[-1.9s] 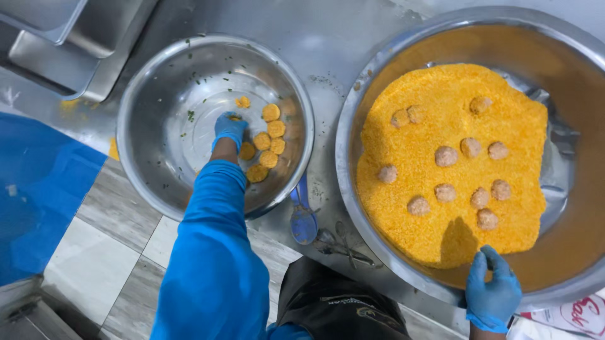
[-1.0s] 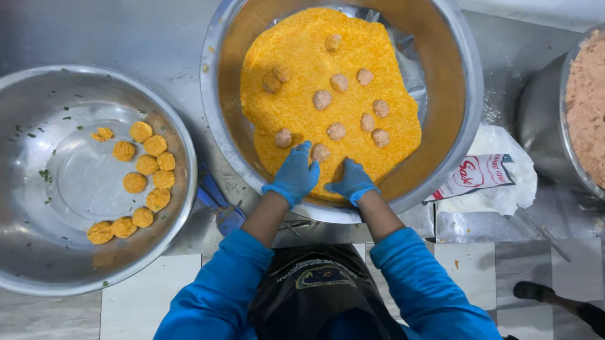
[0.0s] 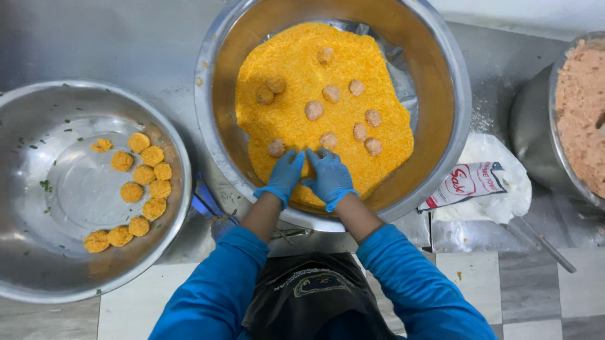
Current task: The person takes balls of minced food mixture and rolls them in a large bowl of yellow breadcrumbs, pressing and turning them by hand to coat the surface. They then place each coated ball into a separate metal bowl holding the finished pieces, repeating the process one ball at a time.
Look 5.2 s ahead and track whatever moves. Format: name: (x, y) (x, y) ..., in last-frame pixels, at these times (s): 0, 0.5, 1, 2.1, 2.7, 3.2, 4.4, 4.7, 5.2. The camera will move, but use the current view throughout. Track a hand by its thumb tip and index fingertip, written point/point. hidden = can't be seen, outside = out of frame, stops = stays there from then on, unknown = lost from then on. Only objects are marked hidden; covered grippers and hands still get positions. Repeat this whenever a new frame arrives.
minced food ball: (317, 161) (328, 162) (309, 158) (320, 163) (324, 156) (322, 161) (327, 154) (334, 160) (335, 160)
left hand: (303, 154)/(295, 149) (307, 151)/(324, 152) (290, 137)/(311, 140) (303, 143)/(323, 146) (300, 139)/(325, 135) (299, 137)/(316, 134) (318, 136)/(328, 132) (317, 138)/(324, 127) (317, 138)/(325, 127)
right hand: (307, 181)/(311, 153) (327, 171)/(328, 149) (322, 174)/(327, 160) (313, 166)/(318, 151) (337, 144)/(333, 136) (334, 138)/(326, 126) (337, 151)/(339, 135) (347, 136)/(335, 130) (355, 137)/(336, 133)

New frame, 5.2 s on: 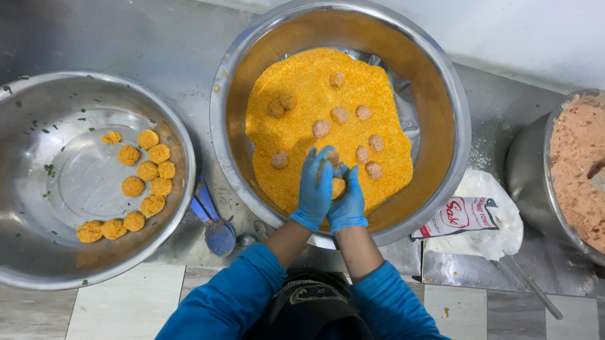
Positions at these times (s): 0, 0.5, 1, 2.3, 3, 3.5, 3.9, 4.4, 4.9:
minced food ball: (337, 187) (335, 183) (333, 182) (107, 192) stops
minced food ball: (280, 160) (280, 160) (280, 160) (280, 160) hidden hidden (310, 173) (323, 183) (295, 175)
left hand: (323, 164)/(330, 155) (335, 168)/(341, 161) (323, 157)/(338, 162) (251, 146)/(249, 139) (282, 137)/(276, 144) (280, 133)/(269, 132) (289, 155)/(307, 161) (307, 163)/(318, 155) (284, 157)/(296, 161)
right hand: (357, 167)/(340, 161) (357, 168)/(342, 161) (381, 176)/(374, 166) (315, 201)/(323, 181) (303, 167)/(299, 165) (267, 170)/(277, 159) (304, 183)/(303, 165) (338, 167)/(325, 163) (318, 199)/(331, 178)

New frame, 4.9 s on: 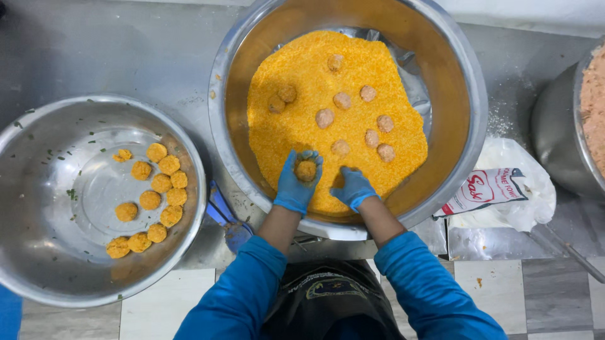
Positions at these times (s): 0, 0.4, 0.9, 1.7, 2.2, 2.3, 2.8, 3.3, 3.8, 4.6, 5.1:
minced food ball: (305, 170) (315, 177) (334, 178) (335, 182) (335, 175) (333, 176) (334, 176) (337, 160) (341, 163) (331, 170) (340, 174)
left hand: (292, 152)/(304, 155) (306, 159)/(316, 156) (320, 160)/(324, 155) (321, 160)/(328, 151) (326, 157)/(333, 147) (313, 156)/(321, 145) (321, 156)/(319, 143) (342, 158)/(334, 142) (348, 159)/(342, 145) (319, 154)/(333, 151) (312, 154)/(328, 149)
right hand: (332, 190)/(343, 167) (322, 179)/(319, 164) (354, 161)/(337, 161) (348, 163)/(334, 161) (349, 158)/(329, 153) (343, 155)/(336, 149) (340, 157)/(332, 148) (344, 148)/(333, 142) (347, 145)/(331, 139) (349, 162)/(349, 141) (353, 155)/(339, 160)

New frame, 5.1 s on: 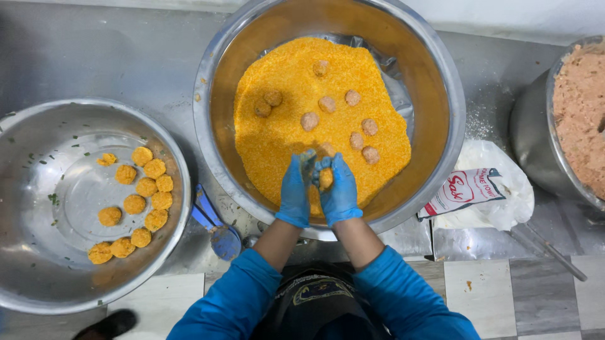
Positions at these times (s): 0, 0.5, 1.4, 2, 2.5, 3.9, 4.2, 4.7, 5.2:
minced food ball: (325, 178) (326, 176) (147, 176) (89, 226) stops
minced food ball: (326, 149) (326, 149) (326, 149) (326, 149) (326, 149) (332, 147) (314, 177) (332, 173) (319, 171)
left hand: (298, 158)/(314, 153) (302, 161)/(316, 151) (144, 162)/(147, 157) (142, 164)/(144, 160) (326, 184)/(323, 166) (300, 173)/(300, 163) (301, 176)/(302, 170) (315, 155)/(327, 152) (307, 151)/(322, 151)
right hand: (337, 159)/(324, 163) (349, 155)/(326, 154) (350, 193)/(353, 183) (333, 208)/(340, 192) (331, 175)/(327, 177) (313, 169)/(327, 142) (309, 173)/(317, 155) (348, 162)/(331, 155) (344, 163)/(336, 153)

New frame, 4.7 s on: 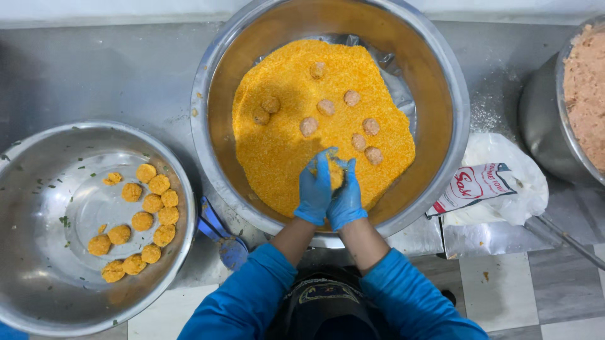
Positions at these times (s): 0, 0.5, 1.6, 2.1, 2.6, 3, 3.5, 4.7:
minced food ball: (335, 176) (320, 175) (330, 172) (325, 180) (330, 183) (333, 180) (338, 185) (336, 177)
left hand: (316, 158)/(329, 154) (308, 154)/(324, 153) (319, 161)/(328, 154) (315, 158)/(332, 157) (311, 160)/(327, 157) (332, 164)/(331, 149) (326, 164)/(339, 158) (329, 163)/(341, 159)
right hand: (351, 162)/(334, 155) (346, 165)/(337, 154) (336, 167)/(338, 150) (356, 167)/(340, 152) (346, 164)/(336, 159) (353, 161)/(333, 157) (359, 166)/(341, 161) (362, 164)/(339, 159)

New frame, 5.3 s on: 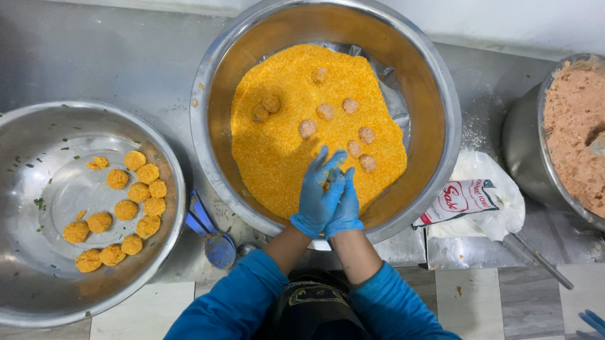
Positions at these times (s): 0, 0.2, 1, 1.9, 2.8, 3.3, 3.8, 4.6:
minced food ball: (331, 183) (323, 187) (299, 163) (88, 203) stops
left hand: (325, 166)/(335, 161) (310, 162)/(328, 160) (289, 143)/(303, 151) (200, 159)/(201, 152) (290, 152)/(289, 149) (292, 149)/(292, 144) (306, 159)/(306, 158) (292, 161)/(291, 156)
right hand: (351, 170)/(334, 164) (338, 171)/(335, 160) (367, 172)/(360, 168) (333, 197)/(341, 179) (315, 130)/(321, 120) (306, 142)/(305, 120) (315, 169)/(321, 155) (305, 189)/(299, 162)

